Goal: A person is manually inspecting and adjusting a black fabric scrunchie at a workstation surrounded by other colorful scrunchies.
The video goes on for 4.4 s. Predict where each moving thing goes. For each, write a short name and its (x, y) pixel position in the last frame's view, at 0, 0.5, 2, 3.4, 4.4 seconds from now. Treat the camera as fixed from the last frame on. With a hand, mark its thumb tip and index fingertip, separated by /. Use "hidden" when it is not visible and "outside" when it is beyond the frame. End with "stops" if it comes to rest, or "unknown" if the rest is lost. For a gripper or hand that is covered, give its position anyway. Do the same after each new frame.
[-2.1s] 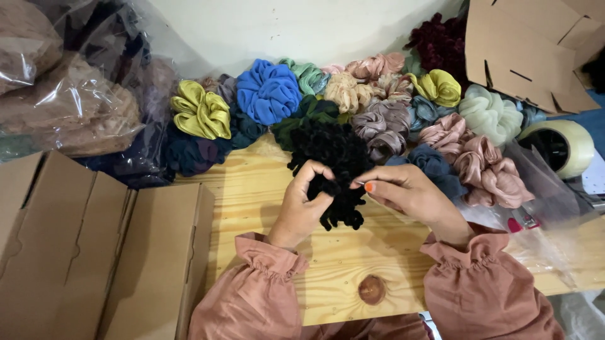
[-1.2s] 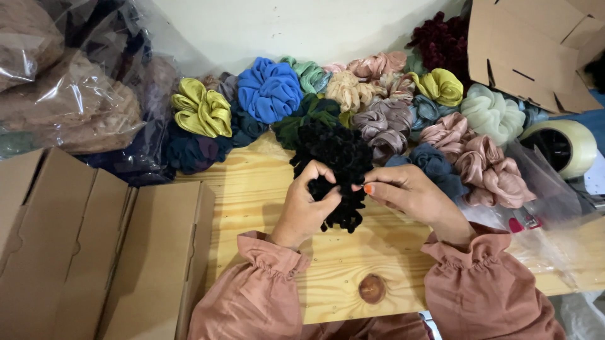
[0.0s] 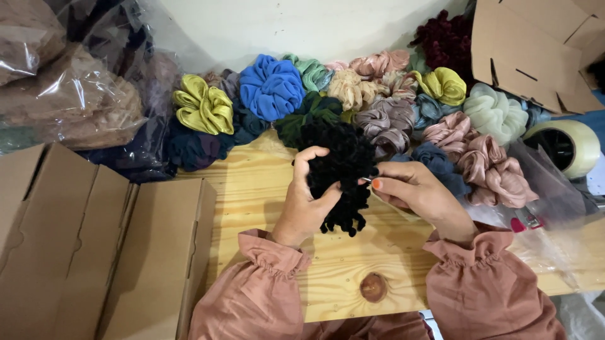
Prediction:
left hand: (340, 181)/(324, 148) (339, 185)/(324, 159) (334, 186)/(326, 168) (339, 189)/(332, 174) (327, 179)/(325, 157)
right hand: (375, 181)/(374, 192) (373, 183)/(381, 200) (378, 186)/(377, 198) (374, 182)/(383, 200) (371, 176)/(368, 189)

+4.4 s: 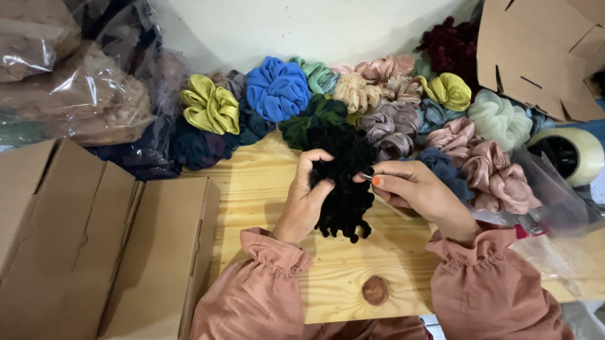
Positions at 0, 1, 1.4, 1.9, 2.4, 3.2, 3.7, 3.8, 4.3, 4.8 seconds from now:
black fuzzy scrunchie: (343, 189) (330, 184) (327, 183) (326, 179) (326, 178) (329, 176) stops
small metal thread snips: (368, 177) (341, 168) (346, 169) (349, 172) (348, 181) (352, 166) (346, 175) (349, 174) (355, 162) (353, 167)
left hand: (330, 182)/(329, 159) (320, 165)/(316, 132) (318, 171)/(306, 132) (315, 174)/(310, 141) (319, 161)/(307, 156) (321, 174)/(319, 158) (321, 168)/(313, 163) (319, 174)/(314, 165) (314, 178)/(306, 158) (306, 174)/(290, 123)
right hand: (374, 179)/(372, 192) (347, 171)/(333, 169) (352, 170)/(337, 173) (355, 173)/(338, 177) (353, 184)/(338, 180) (358, 169)/(342, 161) (356, 178)/(342, 176) (356, 176)/(342, 174) (363, 164)/(346, 162) (363, 166)/(345, 165)

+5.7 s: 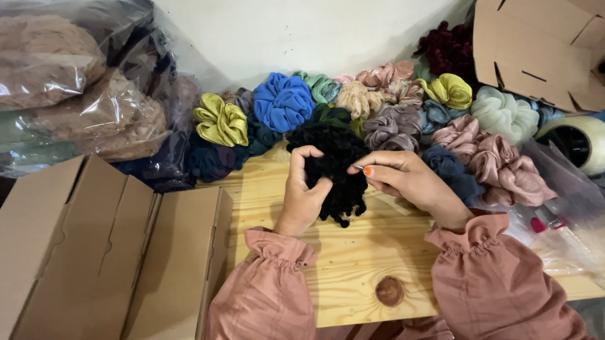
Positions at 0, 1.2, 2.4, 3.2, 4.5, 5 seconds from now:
left hand: (323, 176)/(315, 152) (331, 165)/(318, 157) stops

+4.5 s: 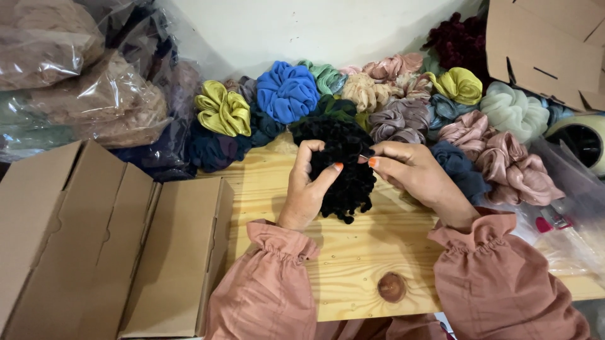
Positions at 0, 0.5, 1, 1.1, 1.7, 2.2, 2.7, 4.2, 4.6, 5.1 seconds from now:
right hand: (374, 161)/(362, 160) (372, 157)/(361, 159) (370, 159)/(367, 171) (370, 159)/(365, 168) (367, 160)/(370, 174) (365, 161)/(372, 178) (365, 162)/(373, 178) (364, 163)/(369, 179) (369, 158)/(372, 177) (371, 160)/(358, 162)

